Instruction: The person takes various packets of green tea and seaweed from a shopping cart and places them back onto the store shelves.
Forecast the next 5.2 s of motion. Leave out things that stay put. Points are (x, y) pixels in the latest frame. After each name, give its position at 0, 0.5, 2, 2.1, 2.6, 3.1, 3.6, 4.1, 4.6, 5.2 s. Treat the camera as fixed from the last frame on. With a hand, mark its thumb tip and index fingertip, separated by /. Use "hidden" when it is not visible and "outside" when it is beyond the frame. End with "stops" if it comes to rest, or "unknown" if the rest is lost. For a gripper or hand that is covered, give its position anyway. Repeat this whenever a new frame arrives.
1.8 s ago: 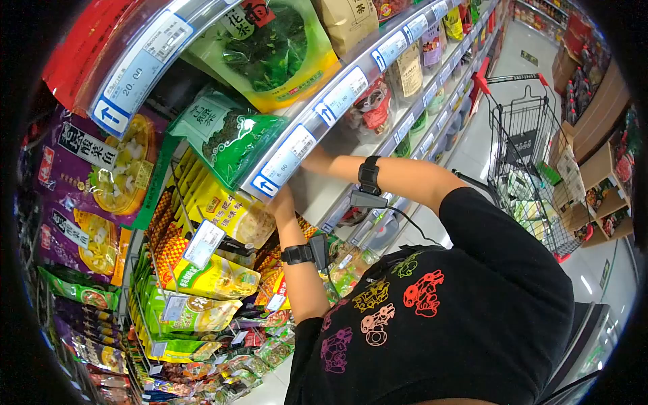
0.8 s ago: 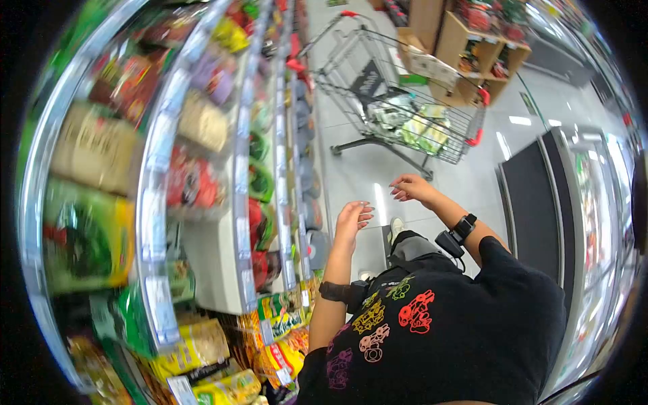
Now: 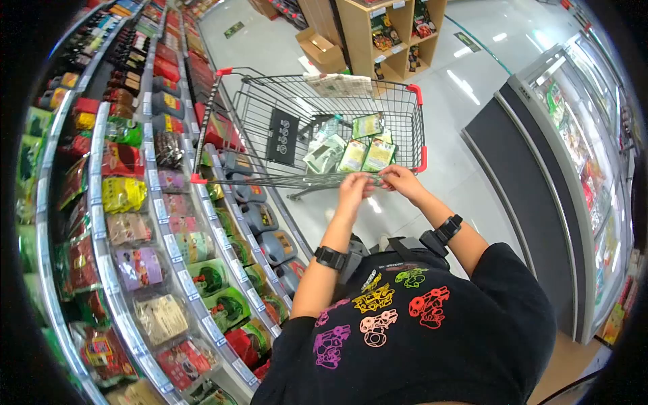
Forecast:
white Biluochun tea packet: (323, 156) (323, 156) (310, 133) (308, 127) (320, 112) (265, 171) (249, 344) (254, 361) (225, 368) (235, 402)
left hand: (364, 176)/(367, 175) (303, 135)/(304, 137) (311, 131)/(307, 133) (314, 129)/(309, 131) (303, 108)/(299, 104) (251, 209)/(264, 206) (253, 370)/(257, 358) (254, 373)/(260, 363) (256, 387)/(239, 382) outside
right hand: (384, 176)/(380, 174) (333, 140)/(332, 144) (325, 129)/(318, 144) (323, 121)/(312, 138) (342, 104)/(328, 121) (295, 144)/(267, 166) (257, 330)/(249, 336) (234, 379)/(230, 378) (237, 368)/(219, 359) (226, 398)/(214, 391)

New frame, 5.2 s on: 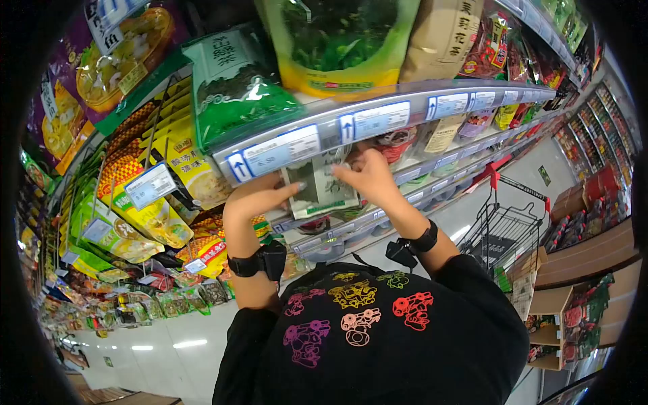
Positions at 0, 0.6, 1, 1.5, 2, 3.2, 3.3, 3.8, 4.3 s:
white Biluochun tea packet: (320, 182) hidden hidden hidden hidden (346, 137) stops
left hand: (301, 187)/(288, 193) (270, 166)/(270, 155) (270, 166)/(270, 156) (272, 167)/(273, 158) (286, 148)/(286, 139) (479, 275)/(477, 275) (491, 282)/(489, 282) (514, 275)/(510, 276) (484, 263)/(479, 264)
right hand: (338, 173)/(346, 154) (324, 144)/(323, 126) (320, 145)/(322, 128) (315, 146)/(319, 129) (323, 143)/(326, 128) (488, 250)/(491, 242) (496, 268)/(498, 262) (497, 299)/(496, 299) (482, 285)/(478, 286)

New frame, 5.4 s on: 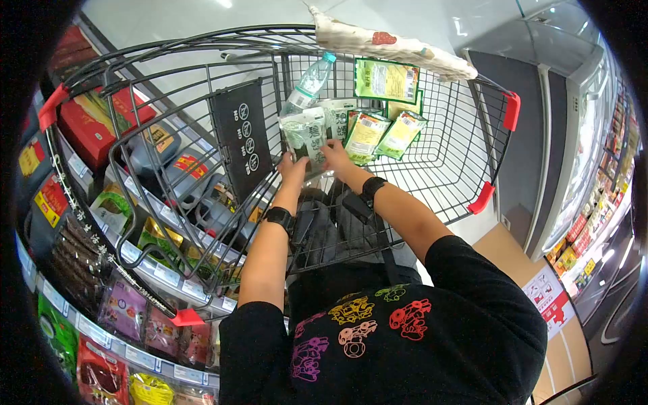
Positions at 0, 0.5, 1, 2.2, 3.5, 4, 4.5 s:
white Biluochun tea packet: (305, 140) (330, 131) (345, 143) (420, 365) (393, 385) outside (336, 396)
left hand: (304, 158)/(290, 152) (335, 165)/(321, 151) (346, 189)/(336, 159) (433, 378)/(413, 386) (404, 383)/(396, 388) outside (328, 401)/(323, 402)
right hand: (322, 146)/(328, 141) (346, 132)/(338, 139) (337, 134)/(320, 141) (416, 370)/(403, 369) (399, 385)/(392, 390) outside outside

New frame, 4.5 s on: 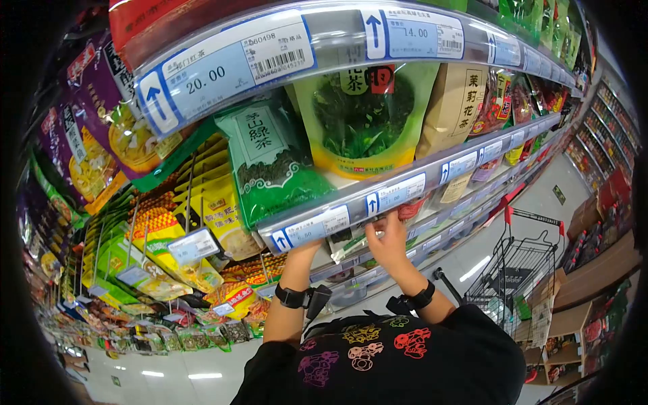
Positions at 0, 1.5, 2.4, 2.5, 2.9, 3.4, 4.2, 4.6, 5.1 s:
white Biluochun tea packet: (349, 241) (358, 233) (360, 216) stops
left hand: (328, 215)/(322, 204) (328, 227)/(324, 214) (380, 292)/(387, 284) (407, 306)/(413, 302) (457, 321)/(456, 324) (513, 333)/(511, 336) (504, 295)/(503, 296) (502, 301)/(499, 303) (499, 308)/(494, 306)
right hand: (370, 226)/(380, 206) (350, 229)/(371, 204) (414, 302)/(419, 296) (427, 318)/(432, 312) (481, 356)/(483, 354) (515, 366)/(516, 366) (502, 330)/(501, 334) (509, 328)/(508, 329) (497, 333)/(490, 336)

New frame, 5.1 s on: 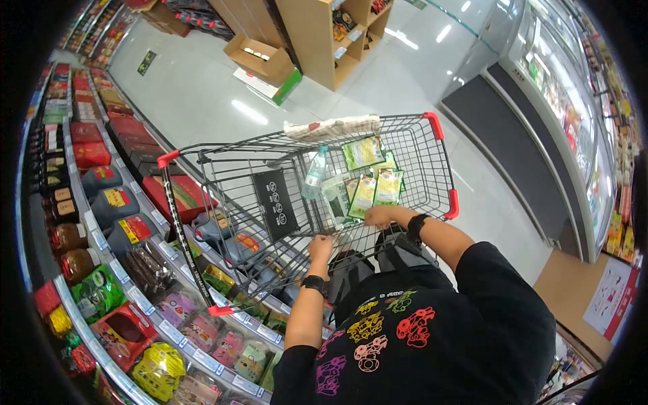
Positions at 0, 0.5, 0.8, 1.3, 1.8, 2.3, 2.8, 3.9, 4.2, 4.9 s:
green-yellow Longjing tea packet: (362, 196) (362, 196) (362, 196) (363, 196) (373, 195) (368, 213) (407, 402) (469, 403) outside outside
left hand: (330, 236)/(327, 238) (345, 227)/(338, 232) (344, 220)/(339, 225) (354, 205)/(348, 205) (362, 209)/(360, 208) (368, 233)/(368, 229) outside outside outside outside
right hand: (366, 225)/(369, 223) (365, 211)/(372, 214) (369, 211)/(376, 216) (373, 198)/(377, 211) (378, 192)/(380, 211) (369, 198)/(354, 205) (417, 391)/(385, 386) (494, 380)/(482, 386) (504, 388)/(494, 394) (511, 394)/(502, 400)

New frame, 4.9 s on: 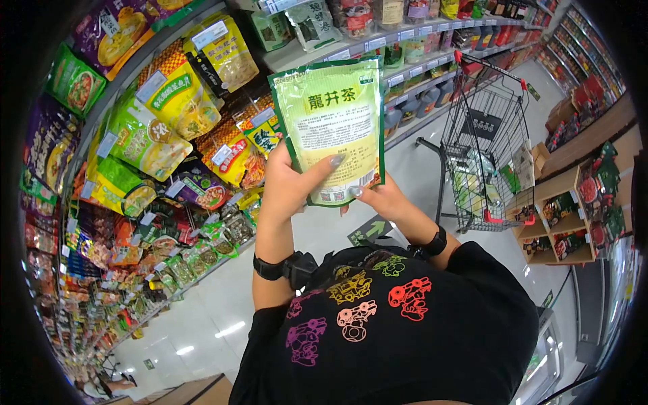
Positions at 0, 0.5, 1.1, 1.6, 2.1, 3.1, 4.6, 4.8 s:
green-yellow Longjing tea packet: (330, 130) (313, 165) (338, 182) (417, 92) (340, 46) (266, 30) (261, 28) hidden
left hand: (337, 160)/(328, 134) (305, 180)/(302, 161) (321, 188)/(319, 173) (410, 111)/(400, 88) (323, 67)/(314, 51) (263, 41)/(255, 46) (269, 40)/(256, 36) (283, 39)/(274, 31)
right hand: (353, 191)/(342, 169) (344, 213)/(334, 182) (339, 186)/(302, 199) (397, 117)/(397, 105) (340, 59)/(342, 40) (282, 51)/(287, 32) (280, 41)/(278, 32) (302, 33)/(299, 28)

